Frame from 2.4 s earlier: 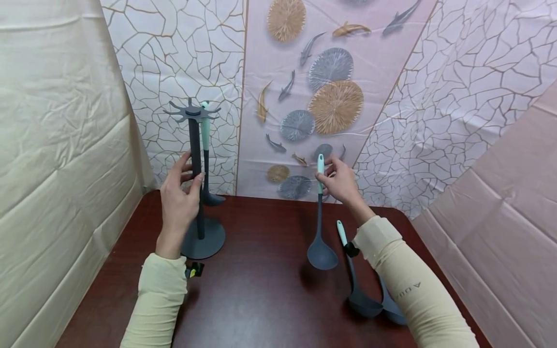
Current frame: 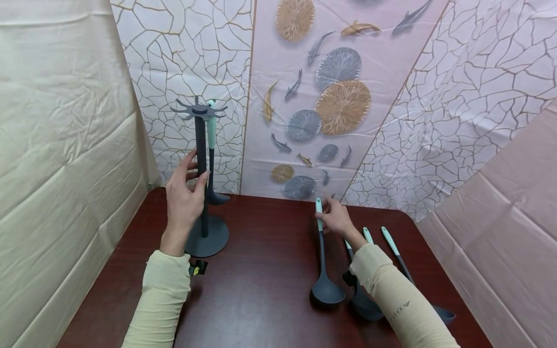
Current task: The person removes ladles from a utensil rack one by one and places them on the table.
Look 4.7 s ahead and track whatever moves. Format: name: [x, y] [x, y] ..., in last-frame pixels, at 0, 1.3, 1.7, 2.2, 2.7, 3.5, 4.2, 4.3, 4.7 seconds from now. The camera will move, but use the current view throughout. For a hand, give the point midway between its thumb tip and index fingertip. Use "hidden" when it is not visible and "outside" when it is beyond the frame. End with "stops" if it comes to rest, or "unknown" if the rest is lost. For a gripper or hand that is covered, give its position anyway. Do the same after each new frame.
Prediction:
grey ladle with mint handle: [322, 255] [322, 265] [322, 266] [322, 267] [321, 267] [325, 271] stops
right hand: [322, 210] [319, 222] [319, 225] [320, 228] [320, 229] [321, 223] [317, 211] [316, 211] [312, 207]

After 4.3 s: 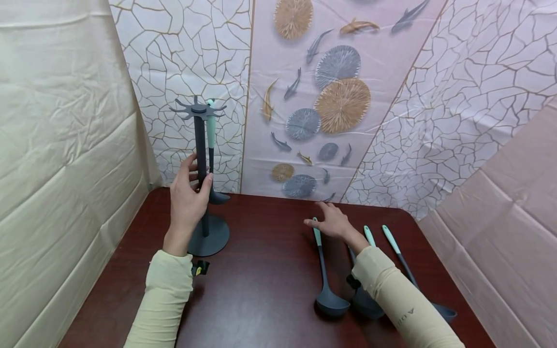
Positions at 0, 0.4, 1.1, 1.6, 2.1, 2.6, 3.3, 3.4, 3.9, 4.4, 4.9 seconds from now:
grey ladle with mint handle: [211, 158] [211, 158] [211, 158] [211, 158] [211, 158] [211, 158] [218, 161] [219, 162] [222, 167] [227, 169] [230, 169]
right hand: [316, 210] [312, 205] [298, 198] [278, 179] [256, 161] [235, 140] [227, 132] stops

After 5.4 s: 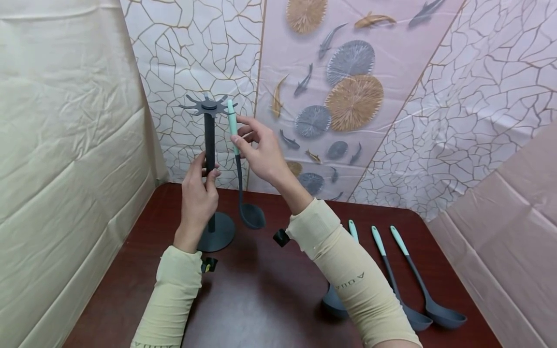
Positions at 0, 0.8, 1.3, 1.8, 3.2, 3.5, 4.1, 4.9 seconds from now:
grey ladle with mint handle: [238, 166] [242, 164] [245, 163] [247, 162] [262, 173] [265, 176] [270, 181] [279, 194]
right hand: [239, 127] [243, 126] [247, 123] [250, 123] [264, 132] [267, 135] [273, 140] [284, 150]

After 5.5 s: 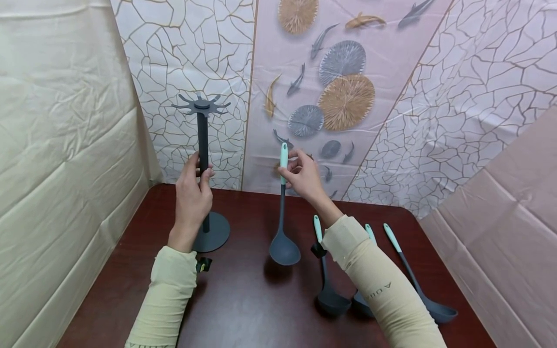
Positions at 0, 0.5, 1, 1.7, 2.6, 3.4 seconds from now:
grey ladle with mint handle: [282, 206] [288, 219] [291, 231] [294, 243] [294, 256] [292, 264]
right hand: [286, 164] [292, 177] [295, 188] [297, 203] [296, 218] [294, 228]

